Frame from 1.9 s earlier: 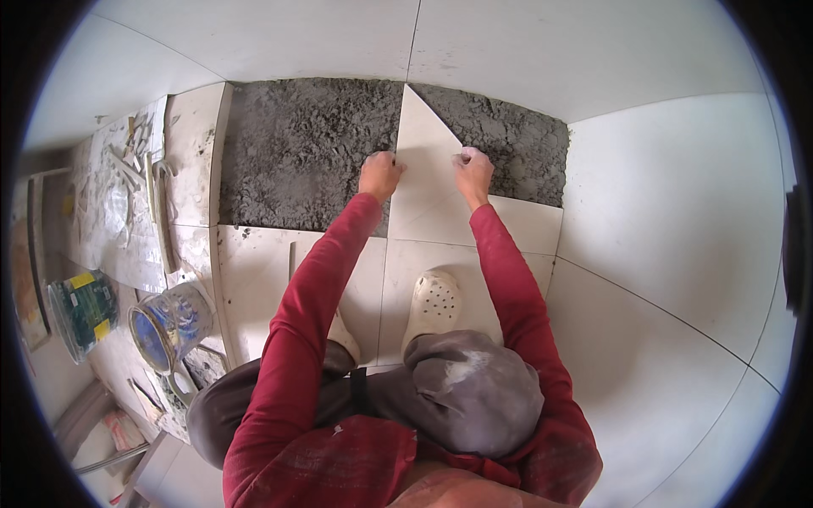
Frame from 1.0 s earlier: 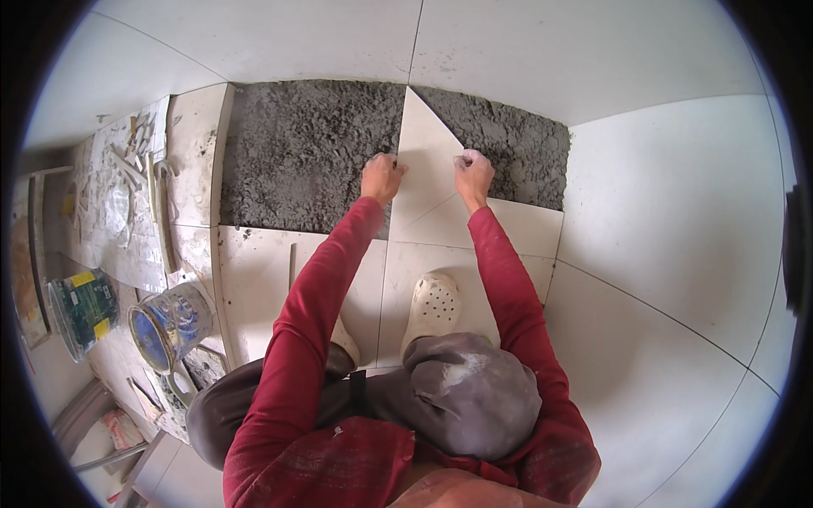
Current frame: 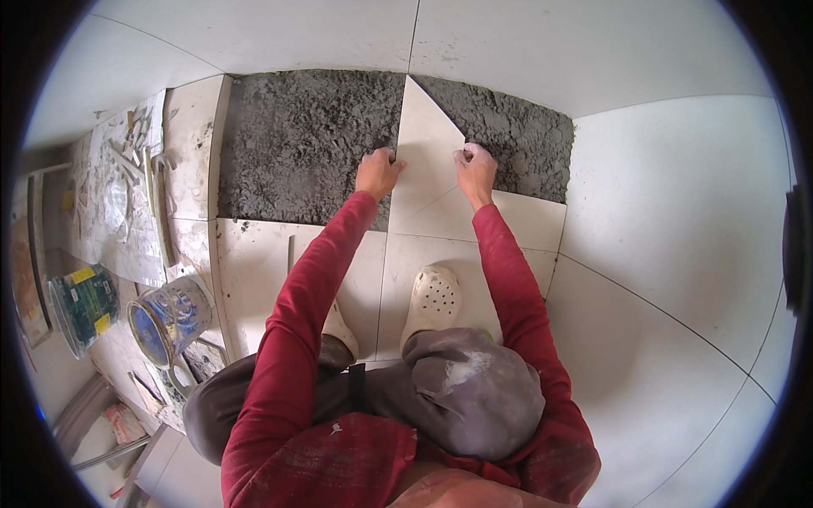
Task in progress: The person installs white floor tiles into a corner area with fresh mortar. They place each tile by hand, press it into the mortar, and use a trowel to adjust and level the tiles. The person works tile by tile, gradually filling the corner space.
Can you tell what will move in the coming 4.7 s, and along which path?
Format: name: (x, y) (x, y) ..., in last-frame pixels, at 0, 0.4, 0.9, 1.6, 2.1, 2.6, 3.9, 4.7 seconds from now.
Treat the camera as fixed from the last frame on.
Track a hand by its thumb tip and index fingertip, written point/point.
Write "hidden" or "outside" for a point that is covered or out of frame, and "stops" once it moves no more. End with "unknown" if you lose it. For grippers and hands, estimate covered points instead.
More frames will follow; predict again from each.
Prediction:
long white tile with one angled end: hidden hidden hidden hidden hidden hidden (179, 189) (394, 177)
left hand: (405, 163)/(393, 161) (405, 162)/(394, 163) (405, 165)/(393, 163) (324, 205)/(315, 200) (277, 310)/(246, 296) (290, 312)/(242, 297) (108, 239)/(120, 209) (336, 189)/(355, 181)
right hand: (460, 152)/(464, 148) (458, 152)/(465, 147) (457, 153)/(464, 148) (472, 190)/(472, 181) (388, 255)/(387, 244) (340, 269)/(338, 261) (384, 242)/(377, 236) (421, 211)/(403, 200)

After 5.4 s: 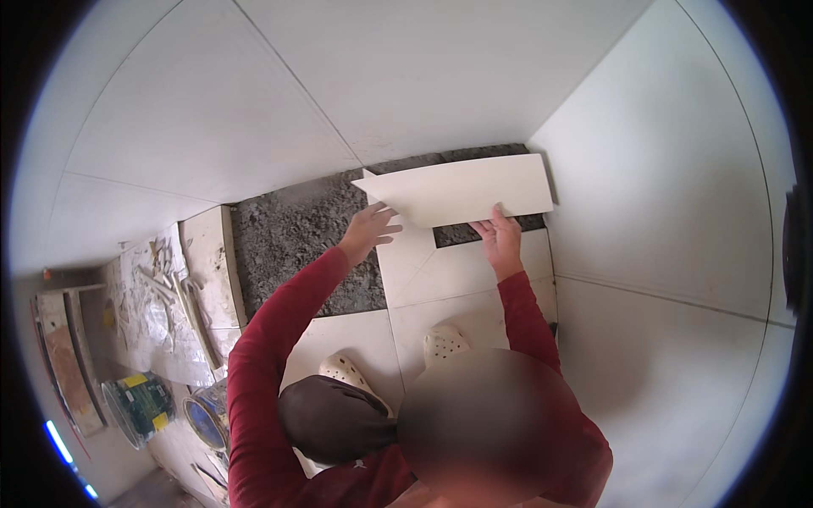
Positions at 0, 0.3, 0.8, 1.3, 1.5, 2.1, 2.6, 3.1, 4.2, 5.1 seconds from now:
white trapezoid tile with two angled ends: (406, 254) (406, 254) (406, 254) (406, 254) (406, 254) (406, 254) (406, 254) (406, 254) (403, 221) (411, 234)
long white tile with one angled end: (464, 189) (464, 182) (463, 178) (464, 173) (463, 172) (465, 173) (462, 174) (460, 178) (316, 361) (315, 351)
left hand: (391, 211)/(392, 203) (395, 202)/(393, 194) (396, 200)/(390, 187) (398, 212)/(395, 191) (399, 213)/(397, 187) (399, 215)/(401, 187) (387, 218)/(395, 186) (376, 208)/(373, 186) (298, 390)/(316, 399) (299, 385)/(316, 389)
right hand: (496, 205)/(487, 198) (495, 196)/(487, 190) (496, 192)/(488, 186) (496, 185)/(487, 181) (494, 183)/(486, 179) (492, 184)/(482, 182) (493, 184)/(484, 182) (494, 190)/(486, 186) (390, 245)/(412, 208) (389, 259)/(420, 203)

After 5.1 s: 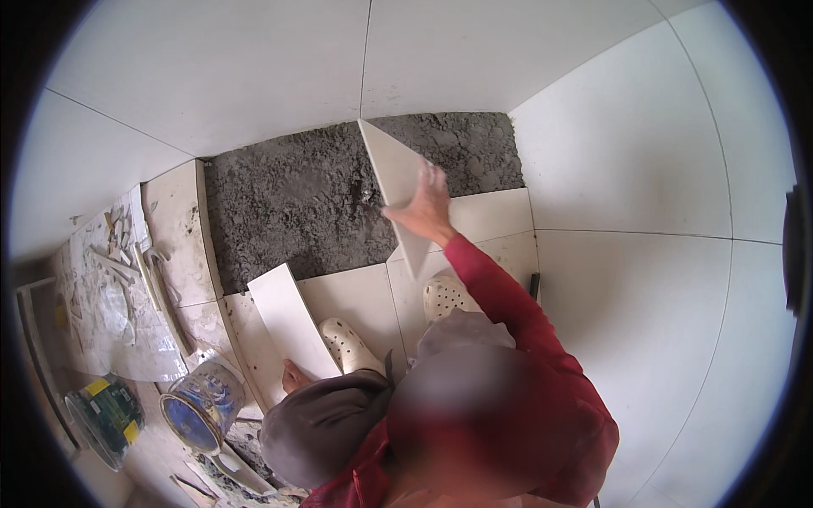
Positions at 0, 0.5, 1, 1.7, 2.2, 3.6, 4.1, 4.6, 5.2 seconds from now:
white trapezoid tile with two angled ends: (403, 190) (473, 245) (447, 277) (431, 296) (430, 303) (422, 297) (424, 297) (439, 291) (459, 262)
long white tile with one angled end: (483, 216) (483, 216) (483, 216) (483, 216) (490, 218) (521, 147) (380, 161) (408, 182) (436, 150)
long white tile with one angled end: (292, 323) (288, 324) (285, 325) (335, 290) stops
left hand: (280, 361)/(296, 365) (276, 361)/(291, 367) (274, 353)/(283, 366) (455, 201)/(454, 182) (468, 220)/(471, 196) (449, 150)/(437, 152) (295, 178)/(318, 177) (352, 202)/(371, 201) (406, 176)/(411, 175)
right hand: (389, 211)/(424, 157) (469, 286)/(499, 233) (452, 317)/(471, 262) (445, 325)/(445, 277) (445, 327)/(440, 282) (445, 326)/(438, 283) (453, 319)/(441, 285) (449, 287)/(460, 259) (476, 155)/(468, 150)

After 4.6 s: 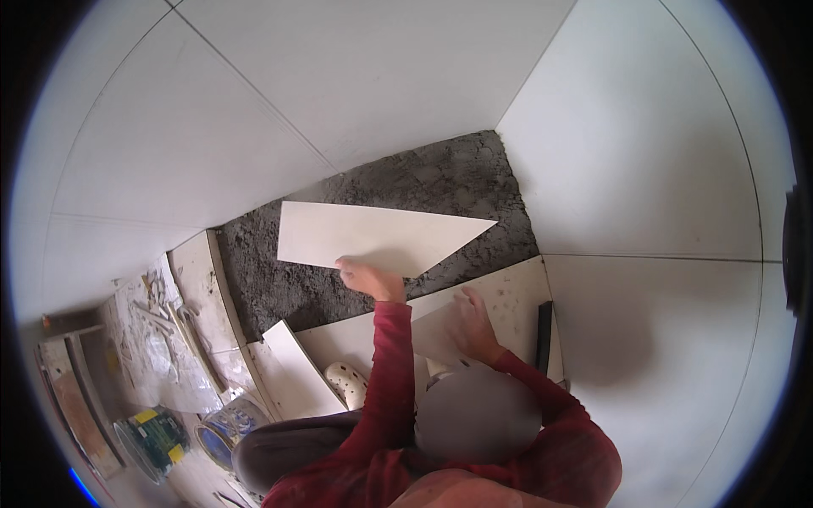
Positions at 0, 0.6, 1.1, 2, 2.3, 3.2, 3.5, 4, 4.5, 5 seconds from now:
white trapezoid tile with two angled ends: (442, 330) (461, 299) (461, 299) (461, 299) (461, 299) (449, 331) (455, 291) (476, 256) (441, 260) (458, 251)
long white tile with one angled end: (375, 237) (408, 193) (406, 178) (416, 174) (414, 174) stops
left hand: (335, 259)/(357, 254) (395, 219)/(403, 215) (405, 199)/(411, 196) (402, 201)/(408, 204) (360, 219)/(352, 219) (414, 325)/(412, 332) (403, 270)/(407, 273) (423, 219)/(436, 214) (377, 203)/(418, 197) (441, 190)/(439, 168)
right hand: (446, 328)/(455, 299) (462, 184)/(454, 180) (465, 167)/(458, 164) (470, 160)/(476, 169) (468, 179)/(478, 187) (482, 329)/(487, 324) (496, 289)/(492, 282) (512, 272)/(510, 271) (468, 319)/(460, 313) (464, 316)/(477, 305)

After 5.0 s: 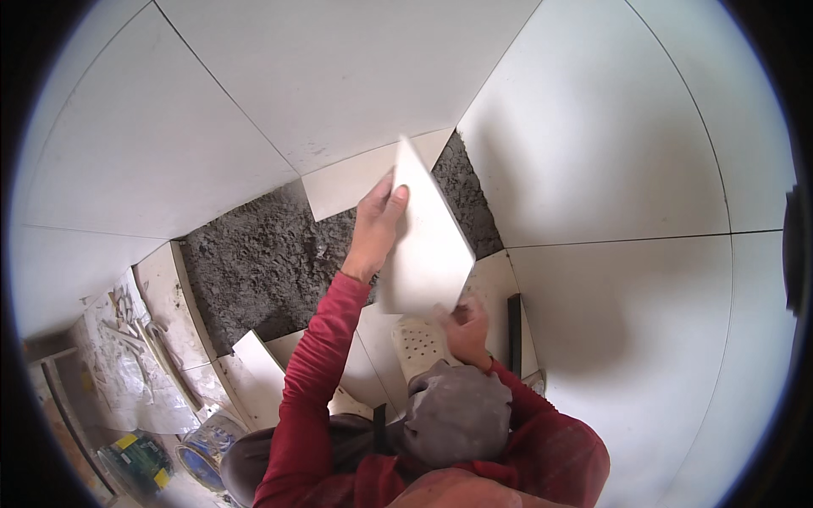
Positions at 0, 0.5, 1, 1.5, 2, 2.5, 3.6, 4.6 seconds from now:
white trapezoid tile with two angled ends: (426, 248) (455, 265) (462, 201) (463, 193) stops
long white tile with one angled end: (258, 373) (258, 373) (258, 373) (258, 373) (258, 373) (258, 373) (258, 373) (281, 376)
left hand: (406, 188)/(404, 167) (491, 253)/(499, 228) (437, 203)/(441, 202) (434, 198)/(438, 197) (436, 193)/(440, 195) (439, 200)/(422, 203) (253, 330)/(249, 328) (283, 416)/(280, 417)
right hand: (434, 313)/(447, 302) (454, 292)/(445, 285) (459, 227)/(452, 215) (459, 215)/(452, 208) (458, 216)/(448, 210) (452, 222)/(444, 233) (392, 268)/(389, 259) (296, 346)/(298, 352)

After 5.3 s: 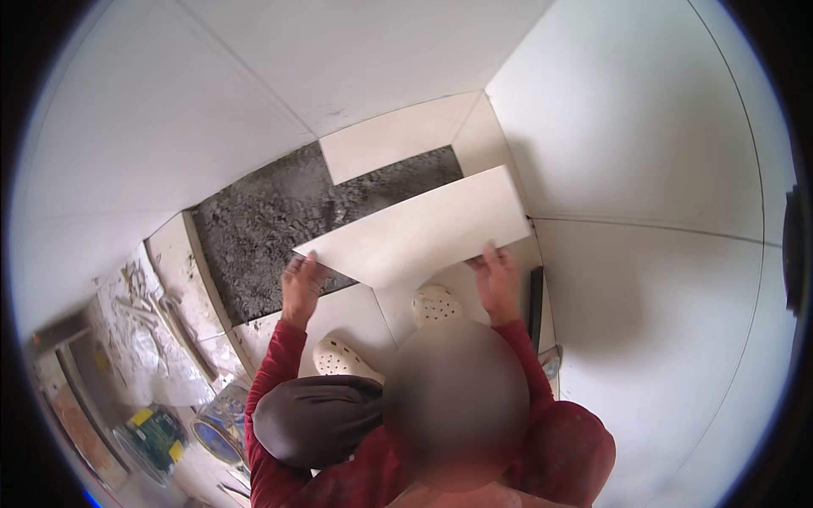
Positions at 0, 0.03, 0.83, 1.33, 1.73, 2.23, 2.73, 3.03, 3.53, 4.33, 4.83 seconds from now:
long white tile with one angled end: (426, 229) (430, 227) (383, 246) (416, 214) (420, 209) (424, 213) (427, 216) (430, 217) stops
left hand: (311, 255)/(316, 249) (314, 260)/(319, 253) (274, 239)/(294, 231) (323, 219)/(338, 219) (333, 215)/(347, 215) (343, 219)/(352, 222) (356, 233)/(331, 210) (360, 238)/(336, 213) (366, 241)/(340, 216) (373, 246)/(349, 224) (369, 243)/(346, 223)
right hand: (486, 248)/(481, 239) (495, 246)/(490, 236) (299, 219)/(302, 204) (411, 250)/(387, 198) (413, 240)/(389, 197) (418, 244)/(393, 201) (422, 244)/(395, 206) (428, 249)/(398, 210) (430, 245)/(404, 214) (428, 243)/(426, 193) (424, 244)/(421, 197)

